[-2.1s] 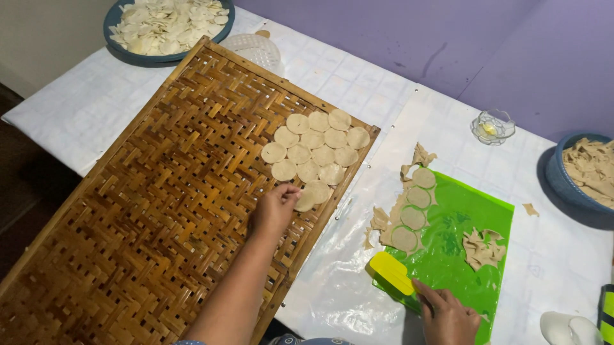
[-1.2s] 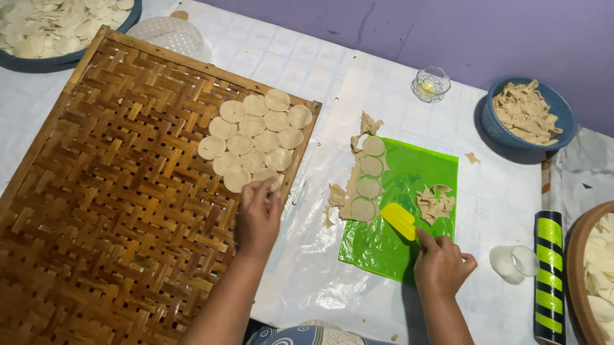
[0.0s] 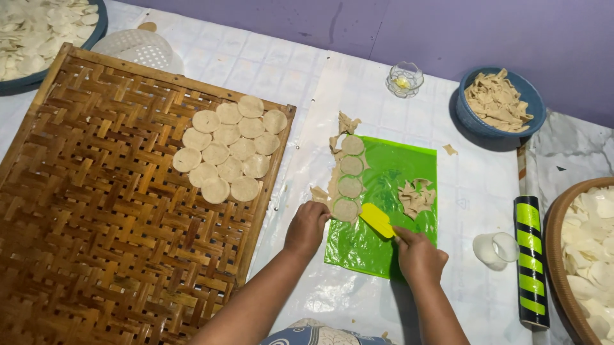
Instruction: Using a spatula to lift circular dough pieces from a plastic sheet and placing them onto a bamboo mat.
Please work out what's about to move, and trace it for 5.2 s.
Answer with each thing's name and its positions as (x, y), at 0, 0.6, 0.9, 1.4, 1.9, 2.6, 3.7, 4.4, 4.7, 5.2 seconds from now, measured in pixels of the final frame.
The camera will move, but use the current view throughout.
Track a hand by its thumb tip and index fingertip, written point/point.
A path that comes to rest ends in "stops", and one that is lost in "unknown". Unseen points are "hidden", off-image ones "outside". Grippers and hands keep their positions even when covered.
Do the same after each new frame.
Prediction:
yellow spatula: (378, 221) (375, 230) (369, 227) (345, 234) (339, 234) (363, 212) (392, 198) (363, 207) (351, 211) (325, 220)
round dough piece: (345, 210) (345, 210) (346, 211) (323, 221) (215, 197) (177, 180) stops
round dough piece: (350, 187) (350, 187) (350, 187) (350, 187) (350, 187) (350, 187) (350, 187) (350, 187) (335, 195) (263, 193)
small dough scrap: hidden hidden hidden hidden hidden (356, 181) (373, 183) (377, 180) stops
left hand: (327, 217)/(325, 216) (308, 215)/(313, 199) (314, 224)/(316, 210) (314, 222)/(321, 221) (214, 197)/(216, 193) (165, 179)/(151, 168) (333, 224)/(329, 203) (332, 222)/(325, 201) (316, 202)/(329, 213) (258, 196)/(257, 190)
right hand: (400, 240)/(396, 232) (403, 248)/(396, 236) (396, 244)/(390, 233) (370, 252)/(364, 238) (367, 252)/(359, 237) (389, 236)/(384, 221) (405, 221)/(405, 216) (386, 227)/(383, 216) (375, 235)/(368, 216) (352, 243)/(346, 227)

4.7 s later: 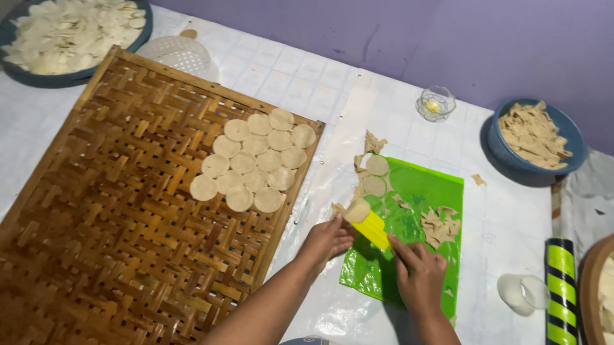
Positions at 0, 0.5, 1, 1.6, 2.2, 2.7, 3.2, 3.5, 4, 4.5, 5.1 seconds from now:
yellow spatula: (372, 229) (345, 235) (351, 237) (384, 226) (392, 209) (385, 196) (341, 229) (336, 229) (345, 234) (386, 221) (424, 200)
round dough piece: (358, 211) (287, 202) (197, 170) (186, 164) stops
round dough piece: (374, 186) (374, 186) (374, 186) (374, 186) (374, 186) (376, 179) (321, 214) (234, 178) (205, 145) (194, 142) (194, 144)
left hand: (338, 215)/(350, 228) (282, 204)/(282, 198) (186, 169)/(189, 166) (175, 162)/(153, 146) (316, 242)/(320, 224) (326, 234)/(330, 223) (311, 212)/(313, 210) (227, 176)/(229, 173) (195, 141)/(195, 139) (201, 144)/(181, 123) (326, 244)/(331, 228)
right hand: (395, 256)/(390, 236) (370, 261)/(366, 244) (377, 263)/(373, 244) (404, 253)/(402, 238) (413, 229)/(408, 219) (401, 220)/(400, 207) (368, 254)/(359, 233) (363, 255)/(355, 236) (370, 260)/(364, 241) (406, 248)/(404, 233) (438, 223)/(429, 218)

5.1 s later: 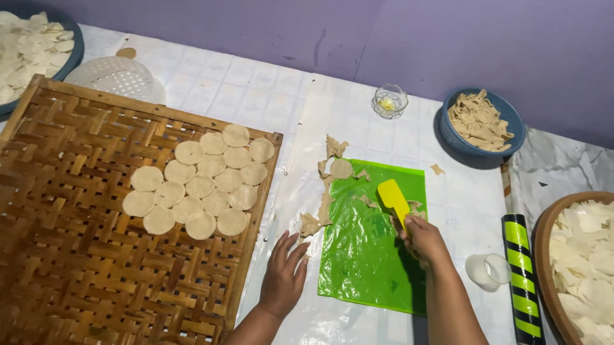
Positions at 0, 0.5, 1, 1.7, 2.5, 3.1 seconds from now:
yellow spatula: (394, 200) (359, 207) (357, 184) (320, 226) (330, 240) (421, 239)
round dough piece: (342, 169) (342, 169) (342, 170) (295, 220) (173, 156) (165, 154)
left hand: (305, 262)/(308, 244) (307, 262)/(304, 242) (307, 261)/(304, 243) (285, 223)/(289, 218) (163, 153)/(163, 150) (173, 160)/(157, 137)
right hand: (409, 222)/(401, 218) (380, 219)/(378, 210) (371, 199)/(370, 189) (346, 244)/(337, 228) (357, 257)/(353, 243) (428, 282)/(432, 258)

